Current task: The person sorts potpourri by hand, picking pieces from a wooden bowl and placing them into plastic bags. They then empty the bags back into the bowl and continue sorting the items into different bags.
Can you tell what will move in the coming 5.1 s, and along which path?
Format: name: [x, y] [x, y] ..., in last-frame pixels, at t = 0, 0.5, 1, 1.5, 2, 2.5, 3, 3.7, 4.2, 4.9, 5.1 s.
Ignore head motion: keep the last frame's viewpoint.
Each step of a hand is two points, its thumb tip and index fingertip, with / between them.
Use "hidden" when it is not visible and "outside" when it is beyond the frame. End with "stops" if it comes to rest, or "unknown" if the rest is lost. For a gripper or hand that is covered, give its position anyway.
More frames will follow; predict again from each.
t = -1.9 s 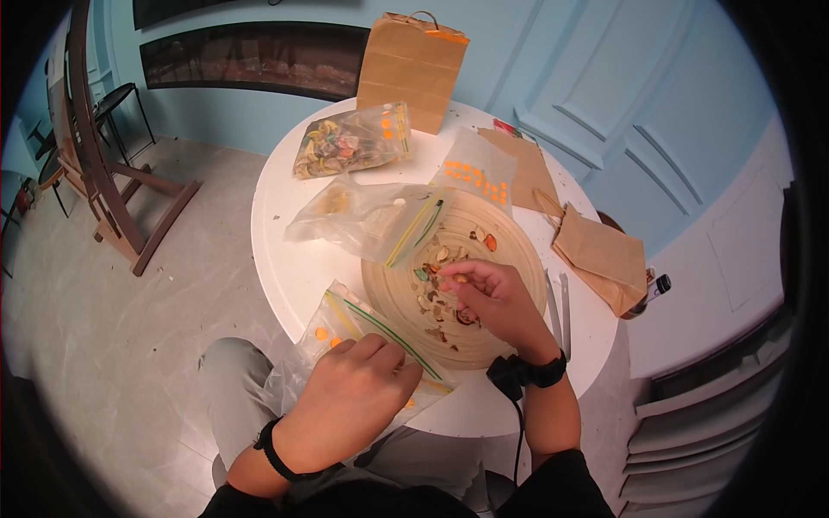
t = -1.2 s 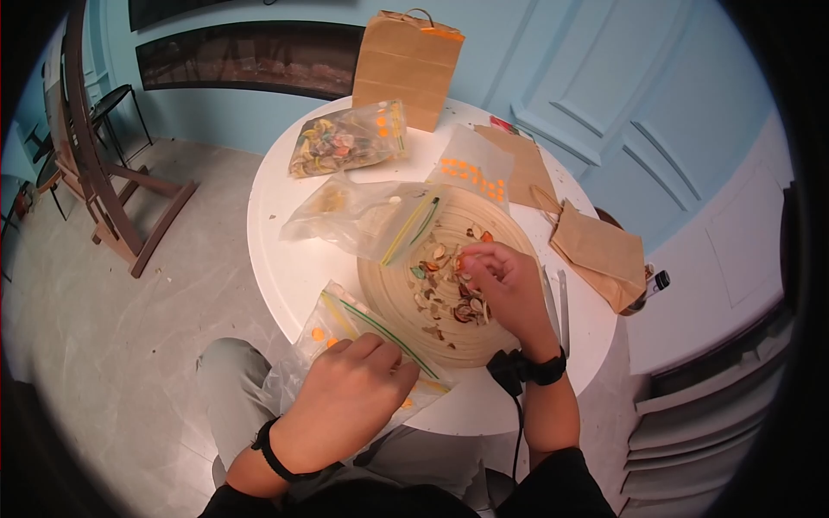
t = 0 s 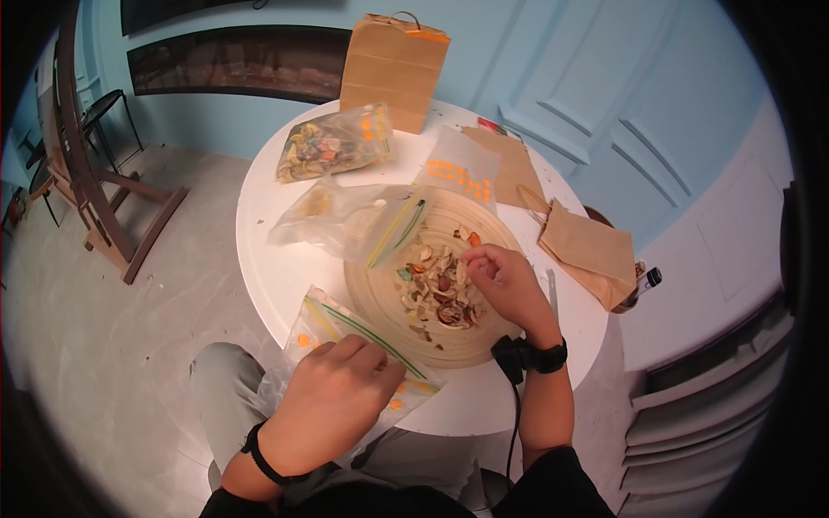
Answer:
clear zip bag with green seal and orange dots: [333, 366] [337, 364] [342, 366] [336, 369] [327, 361] [344, 363] [337, 371] [340, 369] [325, 370] [320, 372] [316, 362]
pale curved potpourri slice: [461, 272] [422, 330] hidden hidden hidden hidden hidden hidden hidden hidden hidden
bunch of beige potpourri pieces: hidden hidden hidden hidden hidden hidden hidden [446, 253] [442, 257] [427, 288] [408, 306]
left hand: [378, 389]/[392, 376] [389, 392]/[402, 379] [394, 393]/[406, 381] [389, 393]/[399, 388] [382, 382]/[390, 373] [395, 382]/[406, 369] [388, 383]/[398, 370] [393, 379]/[400, 372] [378, 380]/[382, 372] [372, 383]/[375, 377] [375, 382]/[377, 379]
right hand: [471, 270]/[466, 258] [433, 324]/[426, 315] [427, 317]/[422, 312] [419, 281]/[421, 267] [421, 267]/[419, 265] [411, 311]/[401, 307] [483, 262]/[490, 254] [439, 269]/[445, 252] [447, 256]/[438, 239] [433, 279]/[417, 261] [417, 309]/[397, 275]

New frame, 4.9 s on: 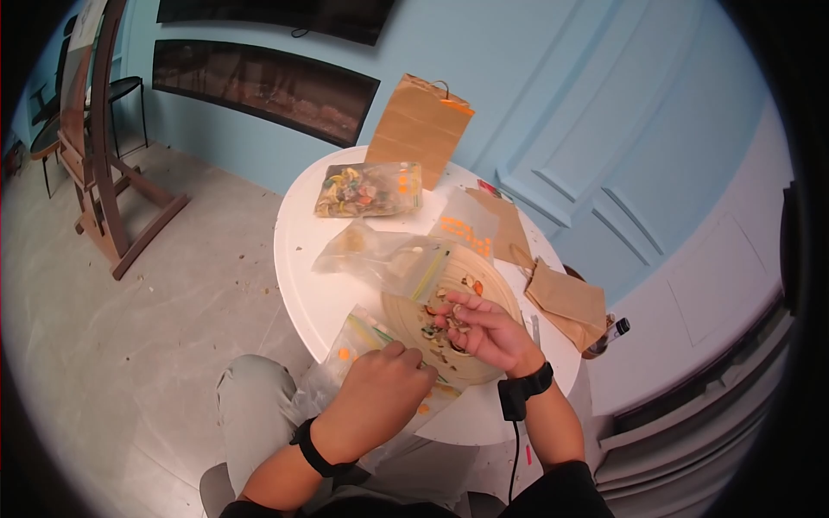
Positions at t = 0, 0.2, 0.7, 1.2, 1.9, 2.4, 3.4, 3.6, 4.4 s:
clear zip bag with green seal and orange dots: [372, 379] [370, 371] [366, 373] [361, 369] stops
right hand: [462, 310]/[448, 297] [453, 331]/[437, 306] [432, 354]/[406, 345] [471, 279]/[472, 271] [435, 273]/[441, 267] [455, 293]/[457, 285] [448, 312]/[445, 304] [439, 306]/[438, 300] [431, 321]/[422, 319]

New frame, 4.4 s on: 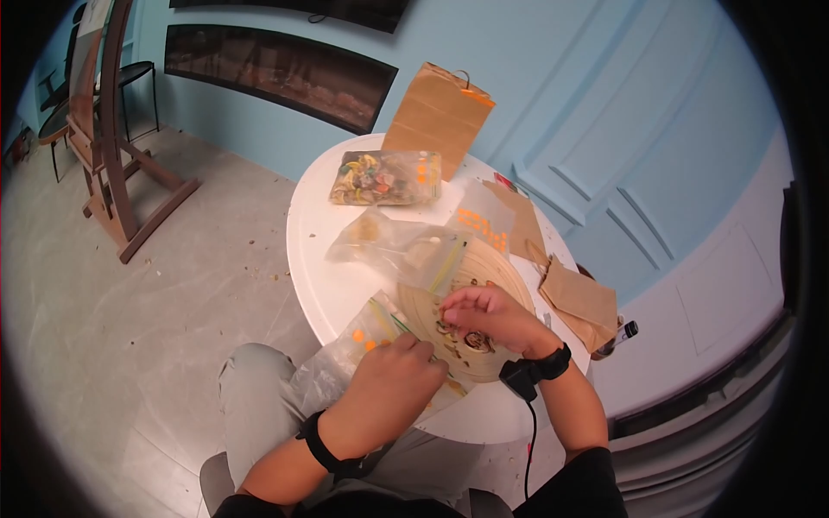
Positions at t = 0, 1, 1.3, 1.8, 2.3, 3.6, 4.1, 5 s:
right hand: [447, 316]/[438, 312] [450, 325]/[448, 325] [457, 314]/[452, 316] [436, 350]/[429, 349] [445, 331]/[441, 318] [449, 328]/[447, 310] [445, 329]/[441, 313] [444, 332]/[439, 322]

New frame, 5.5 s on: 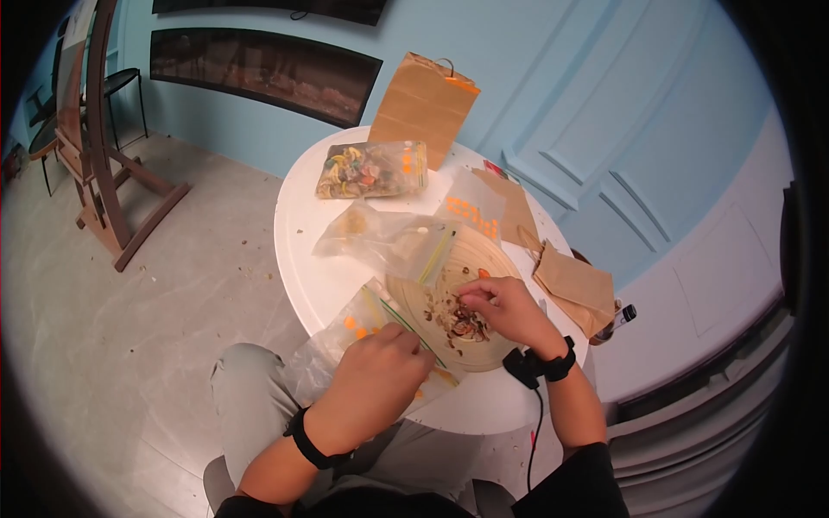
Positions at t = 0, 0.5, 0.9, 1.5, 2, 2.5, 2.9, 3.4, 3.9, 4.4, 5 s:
right hand: [464, 308]/[461, 294] [472, 323]/[469, 313] [478, 300]/[467, 296] [437, 358]/[426, 347] [470, 317]/[468, 302] [450, 321]/[449, 310] [457, 309]/[451, 304] [461, 303]/[454, 290] [460, 305]/[453, 285] [429, 351]/[416, 340] [438, 324]/[436, 305]

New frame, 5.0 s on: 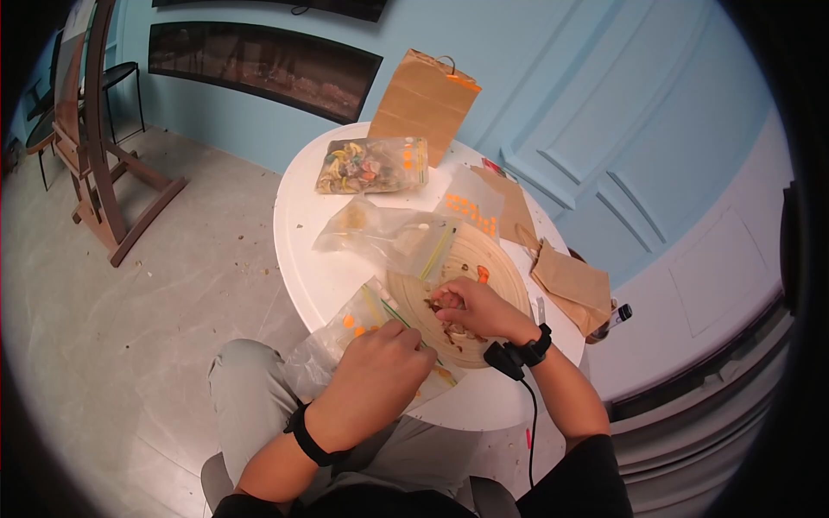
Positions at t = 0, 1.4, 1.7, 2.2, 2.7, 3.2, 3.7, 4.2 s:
dark brown potpourri piece: [431, 304] [430, 297] [435, 297] [425, 328] hidden hidden hidden hidden
right hand: [438, 320]/[436, 301] [429, 306]/[434, 296] [438, 304]/[439, 298] [432, 338]/[421, 327] [456, 306]/[445, 301] [479, 337]/[476, 319] [481, 314]/[478, 297] [462, 313]/[462, 293]

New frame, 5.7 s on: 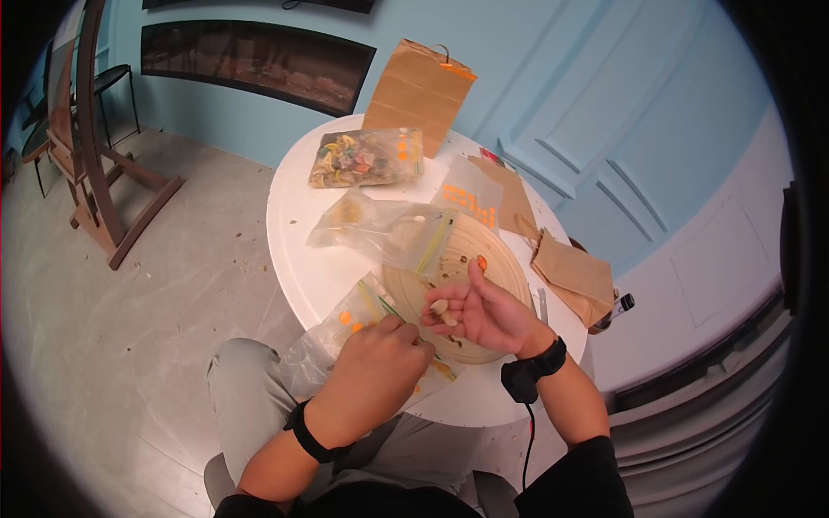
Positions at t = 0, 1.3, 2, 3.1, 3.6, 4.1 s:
bunch of small potpourri scraps: hidden [458, 306] [447, 313] [443, 293] [448, 302] hidden
right hand: [473, 260]/[423, 299] [461, 291]/[451, 292] [473, 268]/[435, 299] [443, 305]/[442, 295] [450, 298]/[443, 292] [421, 344]/[409, 330]

